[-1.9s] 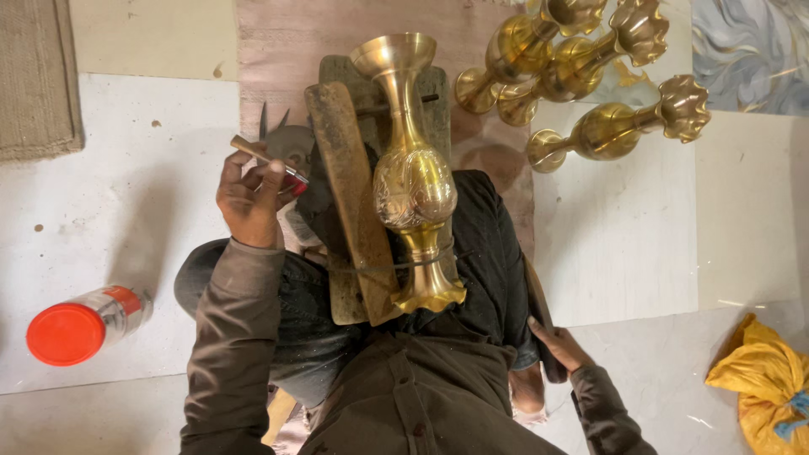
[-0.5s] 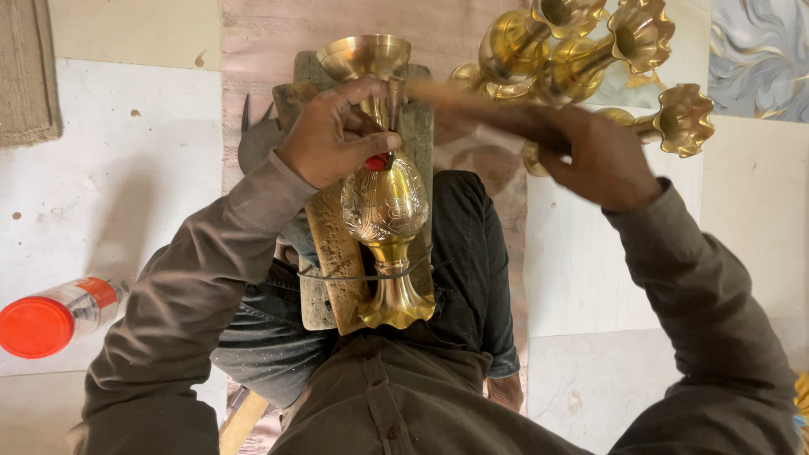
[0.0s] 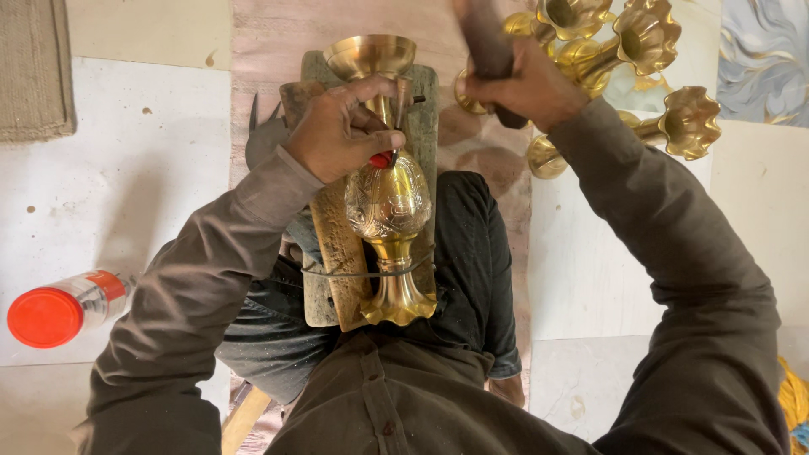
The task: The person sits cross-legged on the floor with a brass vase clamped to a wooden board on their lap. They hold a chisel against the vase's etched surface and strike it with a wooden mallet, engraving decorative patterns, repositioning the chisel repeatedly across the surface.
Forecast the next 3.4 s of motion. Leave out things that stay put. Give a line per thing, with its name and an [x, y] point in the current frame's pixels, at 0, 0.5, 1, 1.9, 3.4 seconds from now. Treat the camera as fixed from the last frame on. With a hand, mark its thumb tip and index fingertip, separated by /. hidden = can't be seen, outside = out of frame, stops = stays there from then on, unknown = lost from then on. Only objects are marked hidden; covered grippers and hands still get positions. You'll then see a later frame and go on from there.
small chisel with red piece at the tip: [398, 120] [403, 119] [407, 121] [408, 125] [374, 131]
flat wooden mallet stick: [488, 48] [465, 46] [426, 68] [484, 84] [447, 25]
left hand: [400, 141]/[395, 84] [402, 142]/[406, 87] [402, 145]/[404, 89] [402, 143]/[414, 96] [386, 133]/[357, 81]
right hand: [469, 95]/[480, 81] [454, 104]/[462, 85] [458, 109]/[461, 76] [462, 107]/[472, 95] [469, 79]/[483, 49]

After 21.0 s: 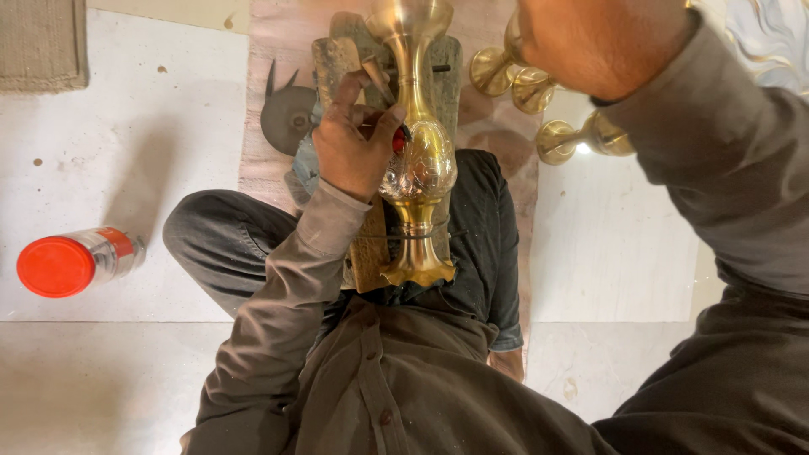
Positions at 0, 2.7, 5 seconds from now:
right hand: [524, 22]/[503, 5] [534, 5]/outside unknown

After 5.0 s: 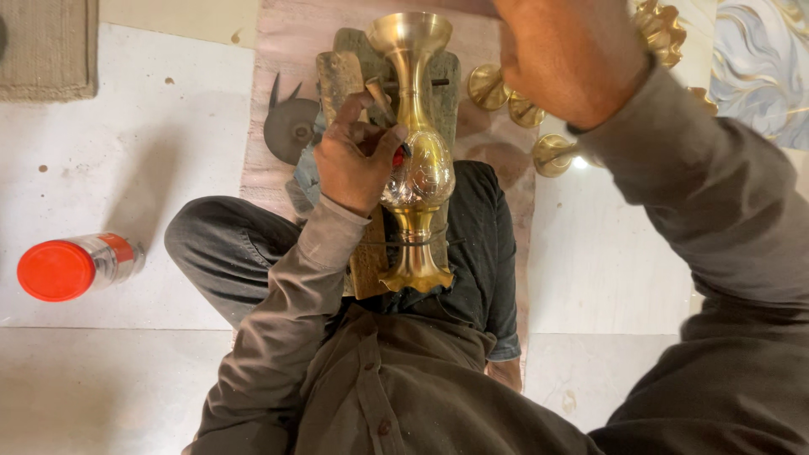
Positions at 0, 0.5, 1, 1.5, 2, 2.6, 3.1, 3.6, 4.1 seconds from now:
small chisel with red piece at the tip: [387, 111] [366, 118] [361, 101] [434, 108] [441, 110] [436, 102] [441, 101] [435, 107] [438, 108]
flat wooden mallet stick: hidden [479, 12] [525, 131] [483, 168] [517, 113] [529, 109] [492, 142] [476, 169] [553, 100]
left hand: [402, 129]/[377, 103] [381, 128]/[366, 107] [374, 116]/[364, 89] [424, 129]/[440, 88] [430, 133]/[457, 107] [430, 128]/[441, 76] [433, 116]/[452, 81] [427, 131]/[440, 83] [430, 132]/[444, 86]

